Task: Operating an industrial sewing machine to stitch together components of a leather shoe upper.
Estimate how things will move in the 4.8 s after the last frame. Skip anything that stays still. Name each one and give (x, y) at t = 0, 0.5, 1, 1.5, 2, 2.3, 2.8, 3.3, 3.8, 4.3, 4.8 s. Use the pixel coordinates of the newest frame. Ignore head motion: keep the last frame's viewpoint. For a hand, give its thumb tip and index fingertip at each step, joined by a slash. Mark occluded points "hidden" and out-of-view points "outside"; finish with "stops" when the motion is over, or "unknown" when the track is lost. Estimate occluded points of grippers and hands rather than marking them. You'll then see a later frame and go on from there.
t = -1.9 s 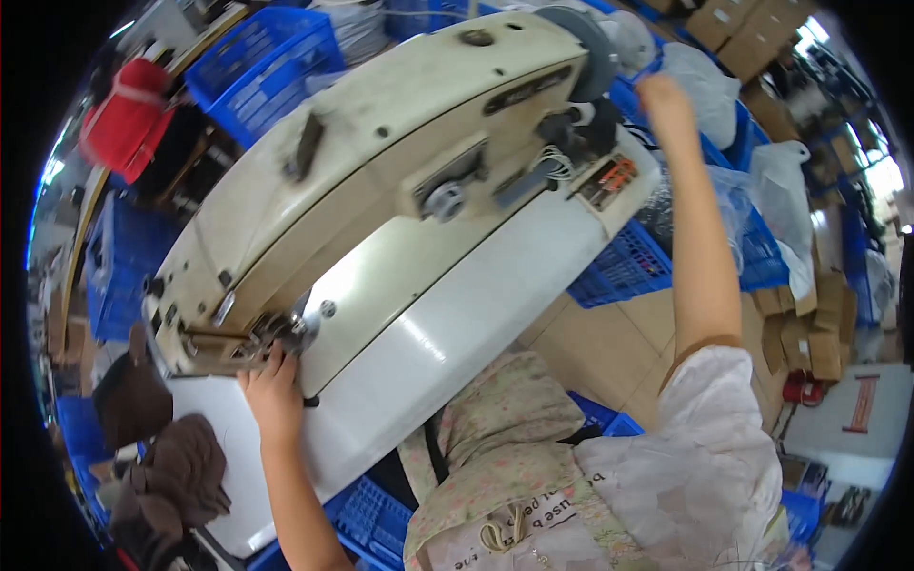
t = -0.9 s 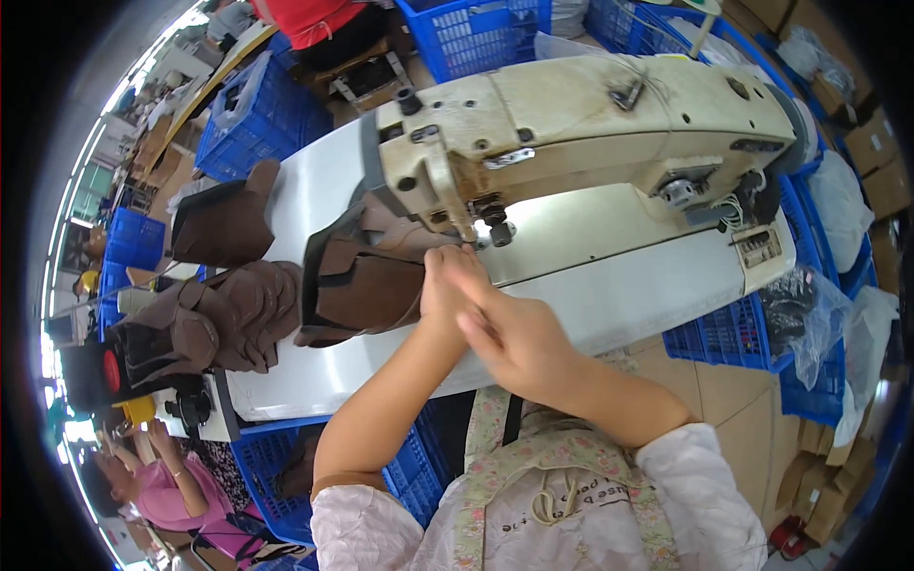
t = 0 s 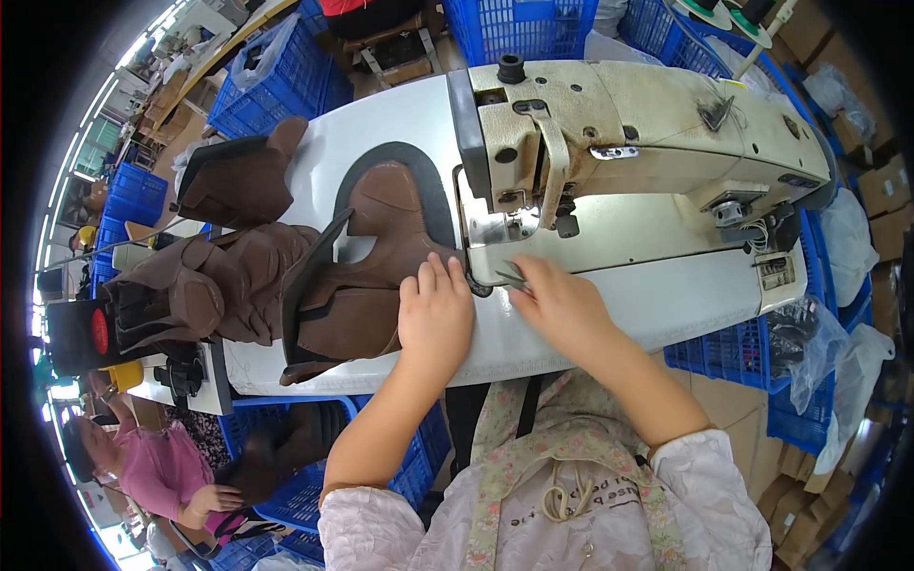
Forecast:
brown shoe upper with black toe trim: (368, 271) (364, 271) (329, 271) (300, 321) (285, 328) (285, 328) (288, 326) (290, 335) (281, 357) (287, 354) (293, 352)
orange-handled thread snips: (514, 280) (499, 275) (482, 270) (483, 324) (453, 348) (460, 350) (456, 353) (451, 354) (464, 351) (466, 358) (465, 361)
left hand: (450, 299)/(449, 256) (453, 296)/(451, 258) (390, 312)/(401, 268) (183, 422)/(164, 392) (174, 434)/(153, 407) (174, 432)/(154, 407) (175, 434)/(155, 409) (179, 450)/(157, 419) (181, 480)/(154, 442) (181, 474)/(158, 442) (182, 469)/(159, 437)
right hand: (517, 294)/(519, 260) (490, 263)/(476, 236) (494, 281)/(478, 242) (473, 359)/(470, 310) (454, 386)/(439, 345) (458, 392)/(439, 351) (455, 390)/(437, 350) (453, 396)/(434, 360) (461, 399)/(444, 362) (466, 406)/(447, 372) (467, 408)/(447, 374)

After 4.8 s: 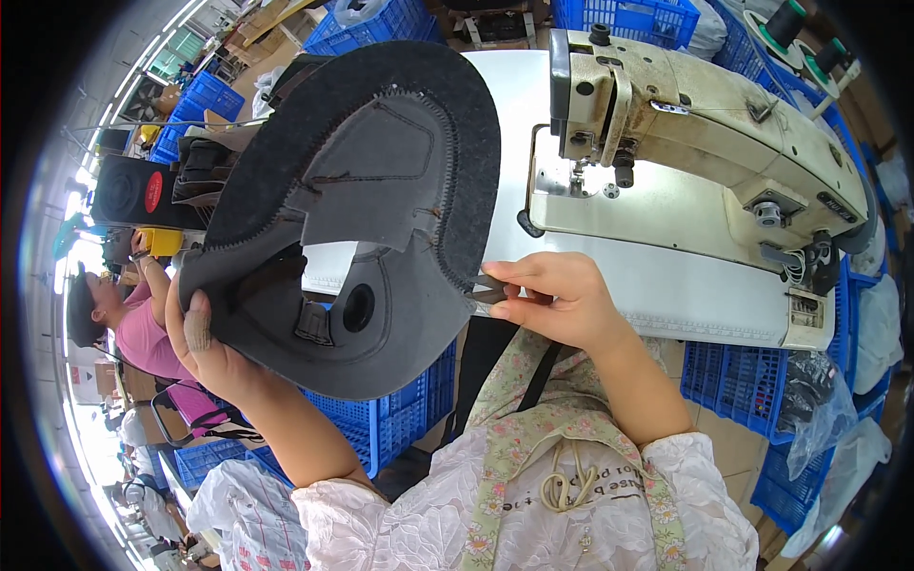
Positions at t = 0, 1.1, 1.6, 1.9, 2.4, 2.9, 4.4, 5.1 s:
brown shoe upper with black toe trim: (347, 224) outside (368, 541) (385, 542) (411, 530) (398, 526) (390, 500) (393, 504)
orange-handled thread snips: (500, 291) (565, 244) (569, 250) (567, 252) (569, 245) (570, 243) (571, 250) (571, 252)
left hand: (194, 296)/(185, 263) (354, 516)/(349, 514) (393, 494)/(390, 495) (416, 495)/(409, 496) (403, 533)/(370, 536) (407, 535)/(395, 538) (402, 513)/(368, 507) (389, 525)/(361, 535)
right hand: (494, 315)/(486, 271) (546, 220)/(540, 197) (545, 224)/(542, 200) (544, 226)/(541, 201) (548, 218)/(543, 195) (548, 216)/(544, 192) (549, 221)/(544, 197) (549, 224)/(544, 201)

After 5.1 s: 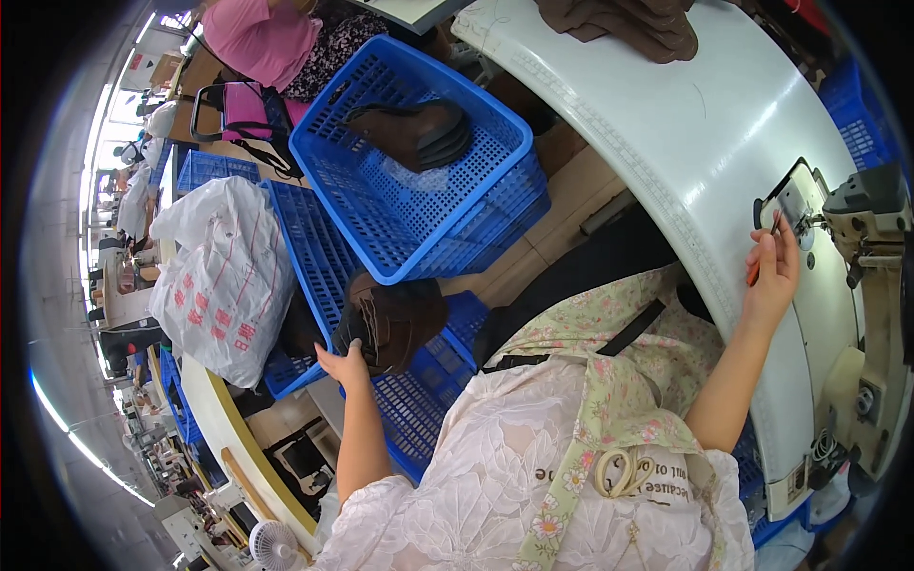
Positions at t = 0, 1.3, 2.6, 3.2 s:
brown shoe upper with black toe trim: (378, 325) (390, 366) (387, 341) (395, 336)
orange-handled thread snips: (756, 267) (757, 263) (757, 267) (769, 226)
left hand: (354, 341)/(319, 333) (391, 398)/(392, 391) (371, 358)/(365, 354) (351, 242)/(331, 224)
right hand: (765, 232)/(772, 212) (775, 228)/(780, 208) (769, 232)/(778, 212) (737, 234)/(751, 213)

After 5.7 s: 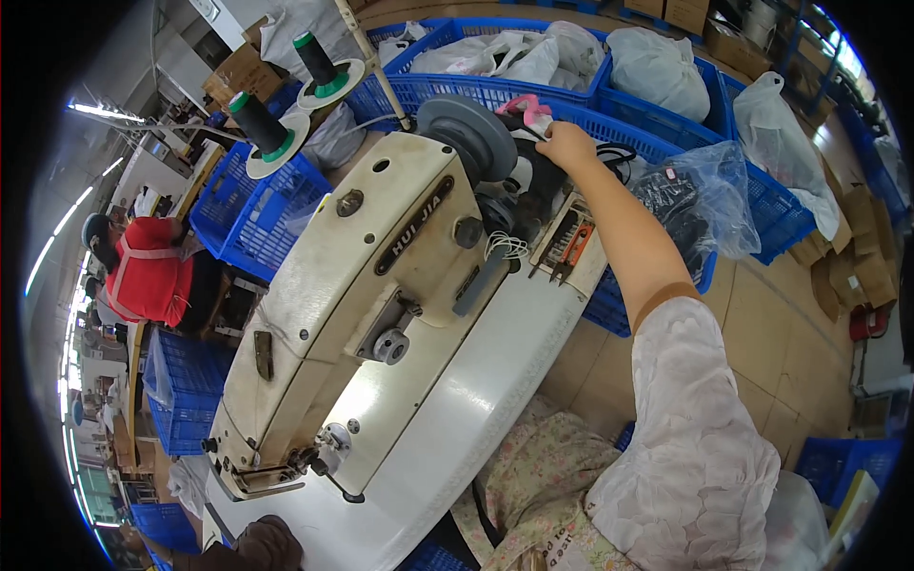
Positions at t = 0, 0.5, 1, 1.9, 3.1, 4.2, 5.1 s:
brown shoe upper with round dial: hidden hidden outside (375, 565) (370, 502) (386, 497) (377, 499)
curved black trim strip: (531, 138) (535, 141) (675, 134) (451, 447) (423, 419) (407, 386) (431, 430)
right hand: (536, 149)/(547, 139) (545, 150)/(547, 144) (676, 135)/(659, 125) (419, 490)/(424, 471) (405, 455)/(409, 446) (418, 395)/(404, 362) (399, 471)/(380, 449)

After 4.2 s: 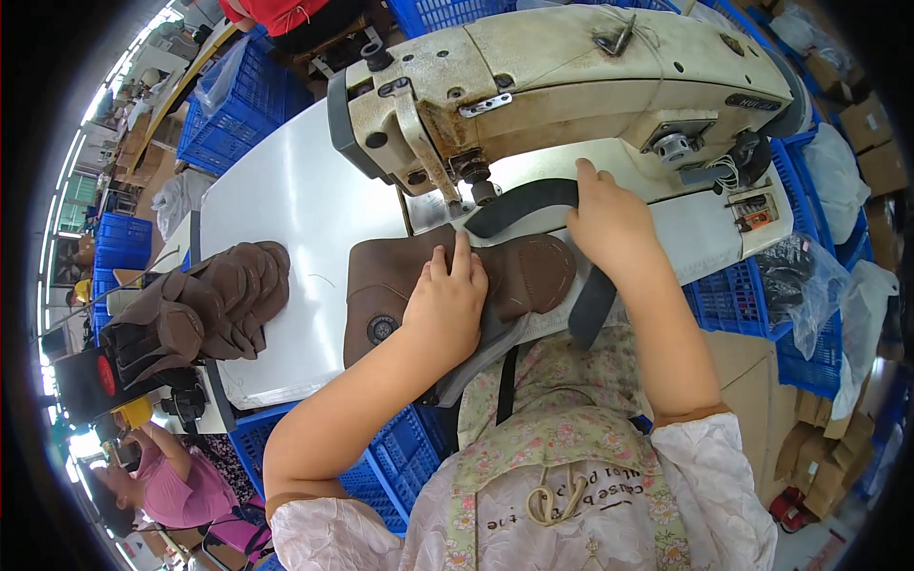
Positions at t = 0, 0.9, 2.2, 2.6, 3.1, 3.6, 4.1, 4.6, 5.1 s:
brown shoe upper with round dial: (450, 293) (441, 288) (443, 291) (443, 283) (435, 273) (433, 267) (430, 266) (431, 265) (442, 268)
curved black trim strip: (574, 197) (572, 252) (568, 320) (563, 321) (551, 308) stops
left hand: (464, 314)/(471, 254) (458, 314)/(474, 252) (454, 318)/(475, 247) (450, 306)/(478, 245) (441, 285)/(466, 227) (441, 277)/(463, 223) (439, 278)/(464, 222) (441, 277)/(461, 214) (438, 281)/(459, 228)
right hand: (579, 213)/(588, 175) (495, 272)/(496, 236) (517, 251)/(492, 236) (513, 251)/(493, 236) (505, 233)/(490, 223) (504, 220)/(475, 214) (504, 228)/(494, 222) (505, 217)/(469, 211) (502, 230)/(489, 219)

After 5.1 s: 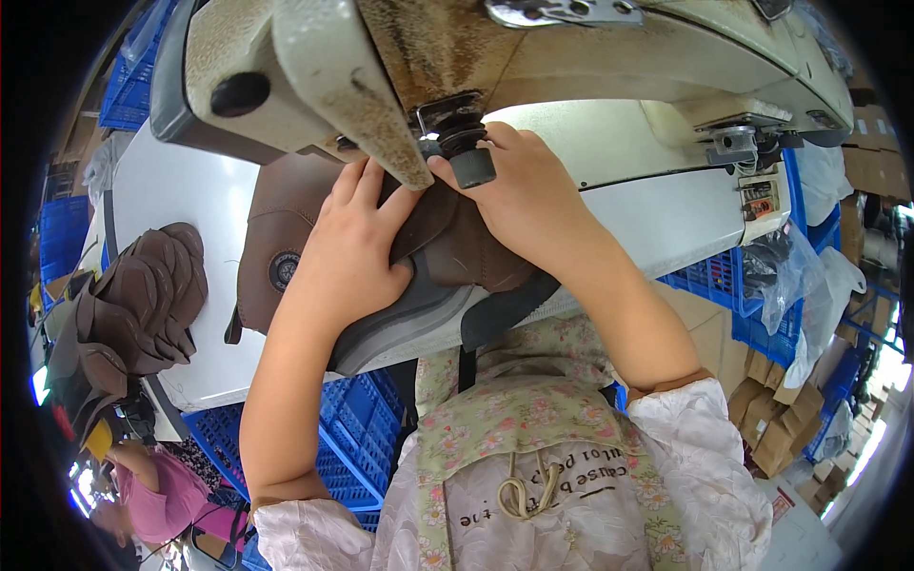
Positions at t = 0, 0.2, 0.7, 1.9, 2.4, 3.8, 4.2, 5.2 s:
brown shoe upper with round dial: (393, 243) (390, 244) (378, 231) (338, 186) (335, 183) (319, 162) stops
curved black trim strip: (534, 291) (533, 292) (534, 286) (483, 270) (490, 259) (438, 254) (435, 259) (428, 256)
left hand: (387, 258)/(414, 186) (387, 258)/(414, 186) (382, 252)/(408, 190) (351, 203)/(367, 167) (412, 244)/(437, 198) (368, 244)/(402, 208) unknown
right hand: (474, 191)/(456, 175) (474, 191)/(457, 172) (491, 192)/(463, 172) (469, 197)/(459, 178) (489, 202)/(467, 181) (488, 253)/(454, 243) (480, 257)/(451, 249) (474, 259)/(446, 251)

